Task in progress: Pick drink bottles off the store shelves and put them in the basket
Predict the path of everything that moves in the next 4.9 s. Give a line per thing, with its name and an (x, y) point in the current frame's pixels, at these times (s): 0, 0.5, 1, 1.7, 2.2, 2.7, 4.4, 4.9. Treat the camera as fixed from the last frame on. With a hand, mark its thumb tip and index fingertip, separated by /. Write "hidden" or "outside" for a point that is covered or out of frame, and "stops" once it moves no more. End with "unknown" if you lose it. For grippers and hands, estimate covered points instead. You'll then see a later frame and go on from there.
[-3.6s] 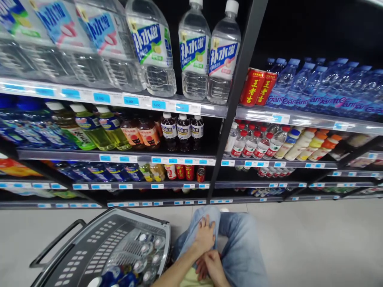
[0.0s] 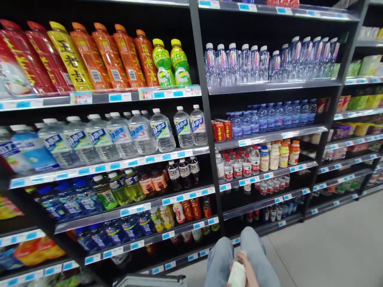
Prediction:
clear bottle with white label and blue heart: (237, 276) (244, 286) outside outside outside outside outside outside
right hand: (238, 250)/(239, 259) (247, 255)/(249, 263) (245, 252)/(247, 258) (245, 253)/(248, 259) (250, 253)/(253, 257) (251, 253)/(253, 257) (241, 271)/(242, 259) outside

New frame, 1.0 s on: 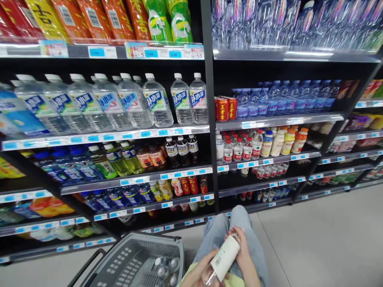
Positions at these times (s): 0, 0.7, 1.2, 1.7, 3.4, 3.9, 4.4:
clear bottle with white label and blue heart: (224, 258) (224, 257) (229, 258) (228, 255) (226, 256) (211, 261) (181, 277)
right hand: (234, 227)/(235, 232) (234, 228)/(236, 233) (239, 228)/(240, 231) (239, 228)/(241, 231) (228, 242)/(231, 232) outside/(209, 273) (214, 260)/(215, 259)

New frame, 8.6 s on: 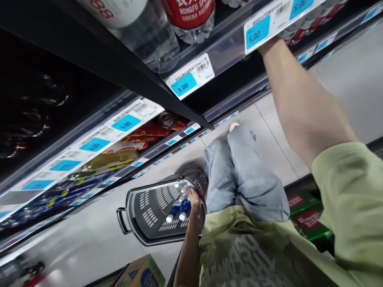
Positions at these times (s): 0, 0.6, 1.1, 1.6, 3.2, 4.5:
clear bottle with white and brown patterned label: hidden (281, 86) (253, 197) (252, 202) (252, 196) (256, 196)
left hand: (191, 188)/(193, 185) (201, 186)/(200, 181) (231, 193)/(237, 187) (252, 227)/(245, 202) (242, 215)/(242, 193) (251, 222)/(241, 192)

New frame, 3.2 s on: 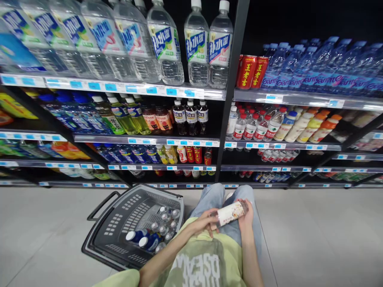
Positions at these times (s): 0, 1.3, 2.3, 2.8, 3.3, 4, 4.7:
clear bottle with white and brown patterned label: (229, 214) (232, 216) (231, 218) (230, 213) (204, 227) (154, 207) (152, 220)
left hand: (218, 220)/(223, 215) (222, 228)/(223, 211) (219, 222)/(223, 221) (221, 221)/(224, 211) (199, 211)/(193, 214) (152, 204)/(146, 208) (150, 223)/(148, 223)
right hand: (244, 199)/(245, 202) (250, 197)/(248, 204) (246, 197)/(247, 205) (223, 212)/(225, 211) (209, 224)/(207, 220) (211, 215)/(213, 221) (211, 208)/(216, 223)

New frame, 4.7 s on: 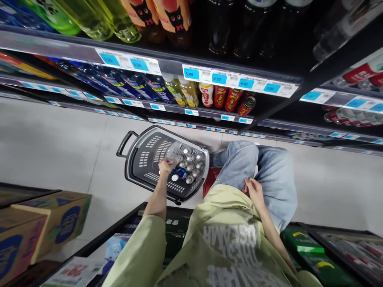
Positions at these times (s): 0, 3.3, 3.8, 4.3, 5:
right hand: (245, 178)/(246, 189) (244, 167)/(247, 184) (243, 165)/(246, 183) (242, 165)/(246, 182) (245, 169)/(243, 181)

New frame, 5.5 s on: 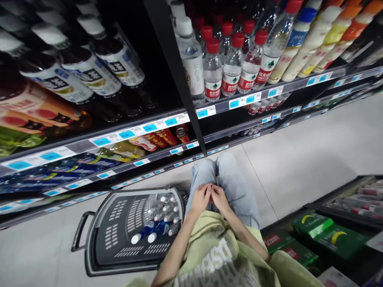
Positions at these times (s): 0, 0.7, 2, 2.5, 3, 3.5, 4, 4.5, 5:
small red-capped water bottle with red and white label: (212, 75) (212, 75) (210, 214) (214, 206) (216, 203) (216, 213) (218, 207) (216, 203) (204, 237)
left hand: (210, 187)/(215, 188) (206, 182)/(210, 182) (205, 208)/(210, 199) (220, 224)/(215, 195) unknown
right hand: (208, 187)/(210, 195) (215, 158)/(216, 152) (221, 190)/(220, 187) (217, 177)/(219, 179) (220, 178)/(220, 178) (221, 181)/(222, 183) (226, 181)/(226, 182) (223, 180)/(225, 181) (197, 215)/(198, 205)

